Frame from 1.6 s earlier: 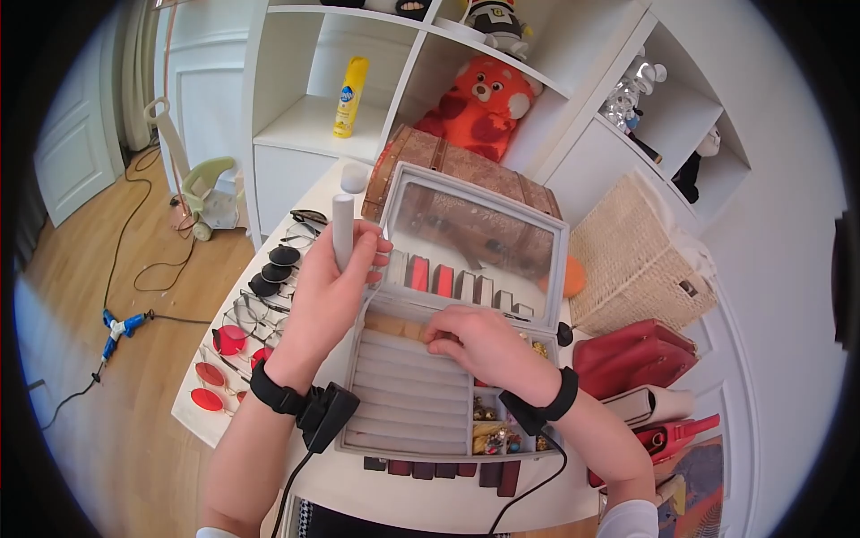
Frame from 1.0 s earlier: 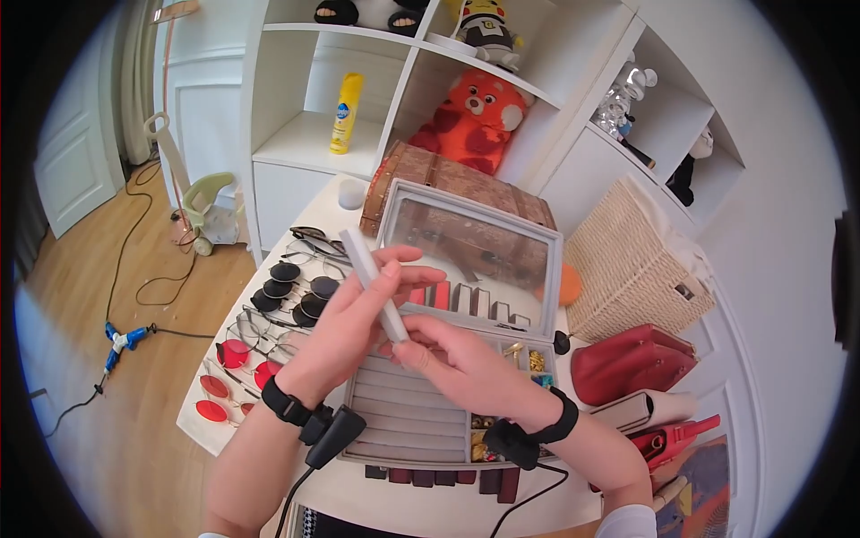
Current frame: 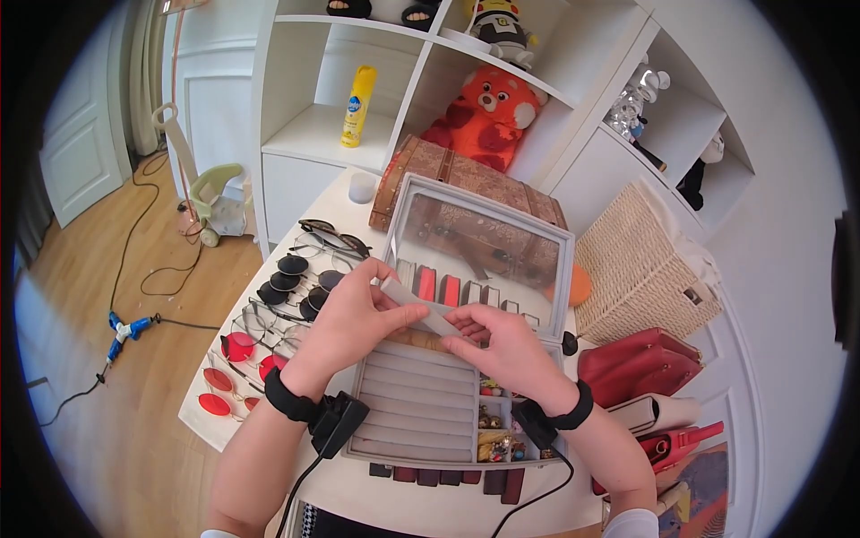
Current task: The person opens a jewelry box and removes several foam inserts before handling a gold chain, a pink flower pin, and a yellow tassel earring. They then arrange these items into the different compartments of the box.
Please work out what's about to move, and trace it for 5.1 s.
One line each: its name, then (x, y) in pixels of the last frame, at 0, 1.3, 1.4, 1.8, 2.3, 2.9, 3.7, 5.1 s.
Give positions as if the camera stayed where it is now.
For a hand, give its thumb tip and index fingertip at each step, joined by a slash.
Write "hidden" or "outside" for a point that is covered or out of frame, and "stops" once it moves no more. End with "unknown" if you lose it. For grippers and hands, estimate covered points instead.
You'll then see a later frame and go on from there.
grey foam ring roll insert: (421, 309) (413, 330) (413, 331) (423, 334) (422, 333) (460, 340) stops
left hand: (419, 308)/(394, 291) (385, 316)/(371, 298) (384, 317)/(370, 299) (386, 327)/(371, 295) (395, 339)/(373, 296) (417, 361)/(428, 342) (457, 458)/(447, 373) outside/(621, 520)
right hand: (443, 343)/(447, 322) (449, 347)/(449, 334) (448, 345)/(449, 331) (478, 338)/(473, 316) (468, 353)/(472, 342) (535, 350)/(535, 342) (611, 402)/(610, 389) (609, 400)/(602, 392)

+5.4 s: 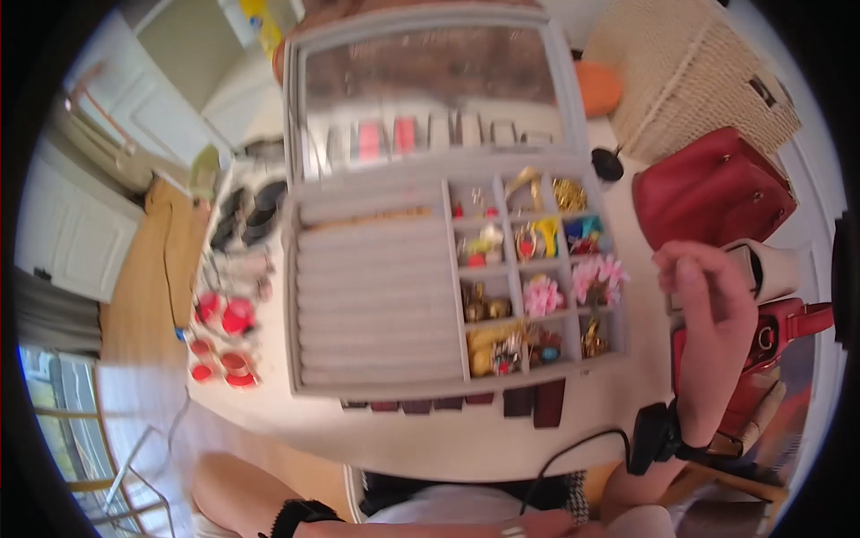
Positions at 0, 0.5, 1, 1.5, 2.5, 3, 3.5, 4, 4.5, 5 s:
left hand: outside (359, 301)/(362, 273) (500, 325)/(493, 310) (539, 297)/(548, 276) (421, 215)/(411, 207) (408, 223)/(402, 215) (416, 226)/(412, 219) (412, 232)/(409, 224) (411, 231)/(407, 235) (420, 238)/(414, 234)
right hand: (682, 261)/(670, 249) (684, 265)/(676, 254) (681, 261)/(669, 249) (671, 263)/(665, 246) (616, 299)/(619, 260) (616, 294)/(620, 269) (619, 291)/(626, 265) (596, 322)/(600, 309) (591, 314)/(599, 310) (594, 298)/(604, 308)

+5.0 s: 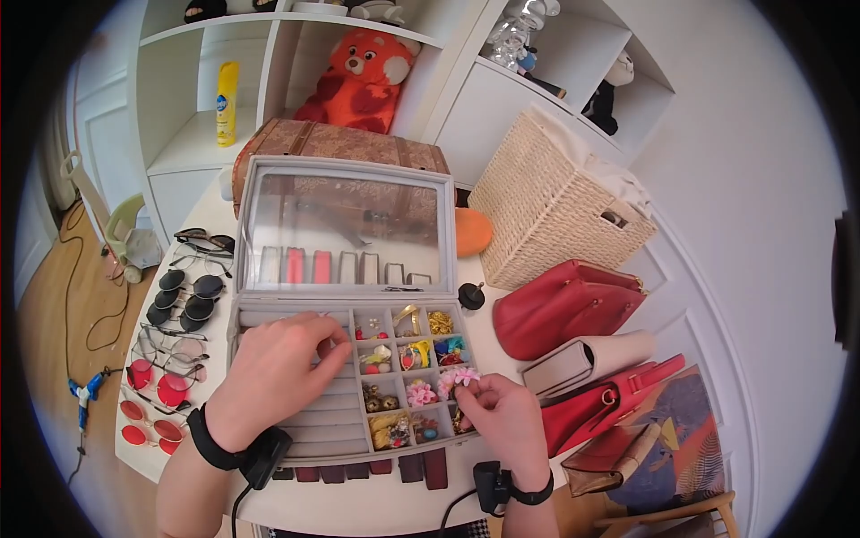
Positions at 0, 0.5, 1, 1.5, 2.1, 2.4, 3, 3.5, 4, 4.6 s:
large pink flower sprig pin: (458, 382) (463, 379) (473, 367) (480, 367) (480, 373) (467, 356) (420, 273) (393, 181) (385, 182) (400, 201)
gold chain: (458, 420) (458, 420) (461, 411) (467, 409) (469, 418) (480, 416) (450, 375) (424, 298) (457, 349) (463, 418)
left hand: (344, 351)/(337, 347) (341, 351)/(337, 347) (374, 387)/(370, 383) (474, 415)/(456, 405) (473, 422)/(457, 415) (495, 419)/(478, 414) (472, 344)/(461, 345) (437, 256)/(432, 260) (417, 259)/(411, 271) (414, 294)/(403, 303)
right hand: (461, 392)/(469, 398) (469, 388)/(474, 393) (484, 377)/(487, 376) (498, 373)/(495, 371) (504, 376)/(497, 374) (509, 374)/(496, 373) (458, 391)/(446, 367) (431, 303)/(423, 303) (483, 341)/(485, 334) (494, 397)/(491, 379)

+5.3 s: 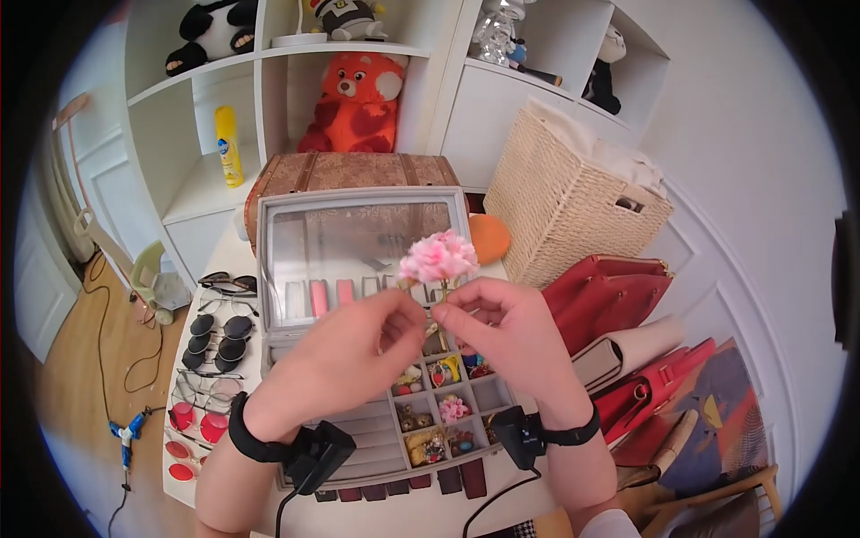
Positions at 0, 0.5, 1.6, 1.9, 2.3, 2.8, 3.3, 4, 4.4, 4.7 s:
large pink flower sprig pin: (438, 261) (423, 265) (395, 257) (406, 259) (410, 253) (392, 238) (399, 235) (407, 246) (405, 246) (409, 251)
small pink flower clip: (453, 408) (453, 408) (443, 359) (443, 299) (449, 294) (468, 273) (464, 262) (480, 269) (479, 279) (479, 287)
left hand: (423, 335)/(419, 325) (411, 285)/(419, 280) (402, 283)/(406, 280) (401, 284)/(419, 294) (401, 276)/(425, 290) (391, 263)/(422, 273) (407, 267)/(423, 268) (416, 279)/(427, 275) (416, 281)/(425, 275) (429, 292)/(434, 284)
right hand: (437, 316)/(440, 313) (461, 366)/(462, 352) (458, 359)/(459, 352) (459, 304)/(453, 309) (466, 289)/(457, 299) (488, 258)/(483, 267) (481, 261)/(460, 252) (482, 265)/(470, 252) (457, 294)/(454, 295) (450, 291)/(447, 284)

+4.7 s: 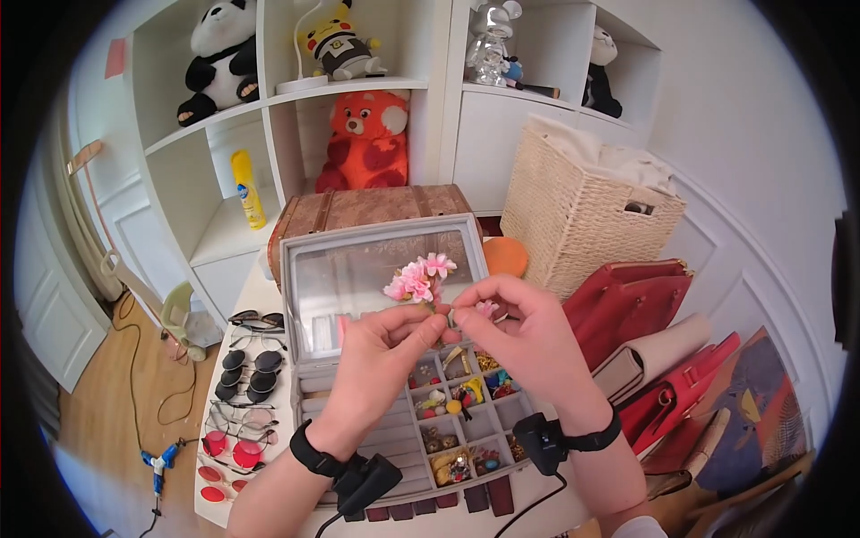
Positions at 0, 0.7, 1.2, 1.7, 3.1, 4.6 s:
large pink flower sprig pin: (419, 281) (443, 311) (453, 313) (447, 310) (422, 299) (403, 290)
small pink flower clip: (486, 309) (490, 307) (520, 300) (496, 322) (487, 318) (464, 302)
left hand: (440, 318)/(447, 310) (462, 347)/(470, 350) (457, 348)/(466, 351) (459, 352)/(466, 350) (423, 318)/(439, 320) (403, 305)/(415, 308)
right hand: (458, 316)/(456, 309) (471, 313)/(464, 290) (491, 304)/(487, 296) (469, 321)/(473, 306) (466, 318)/(465, 308) (477, 290)/(462, 289)

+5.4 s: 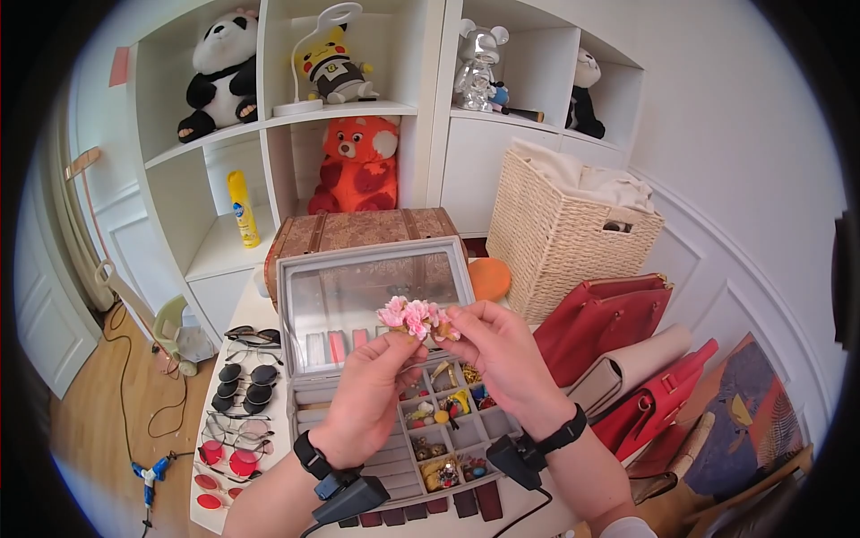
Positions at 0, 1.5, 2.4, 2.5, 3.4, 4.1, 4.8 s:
large pink flower sprig pin: (408, 317) (405, 313) (395, 314) (395, 316) (395, 311) (418, 319) (426, 321)
small pink flower clip: (442, 324) (431, 321) (425, 313) (425, 315) (427, 312) (447, 315) (457, 319)
left hand: (410, 334)/(419, 343) (412, 334)/(423, 343) (406, 329)/(422, 332) (407, 334)/(420, 334) (396, 325)/(407, 326) (416, 340)/(425, 336) (423, 350)/(431, 338)
right hand: (455, 308)/(444, 317) (451, 314)/(449, 317) (446, 319)/(448, 302) (438, 328)/(439, 310) (429, 341)/(430, 326) (436, 338)/(438, 318) (438, 335)/(440, 309)

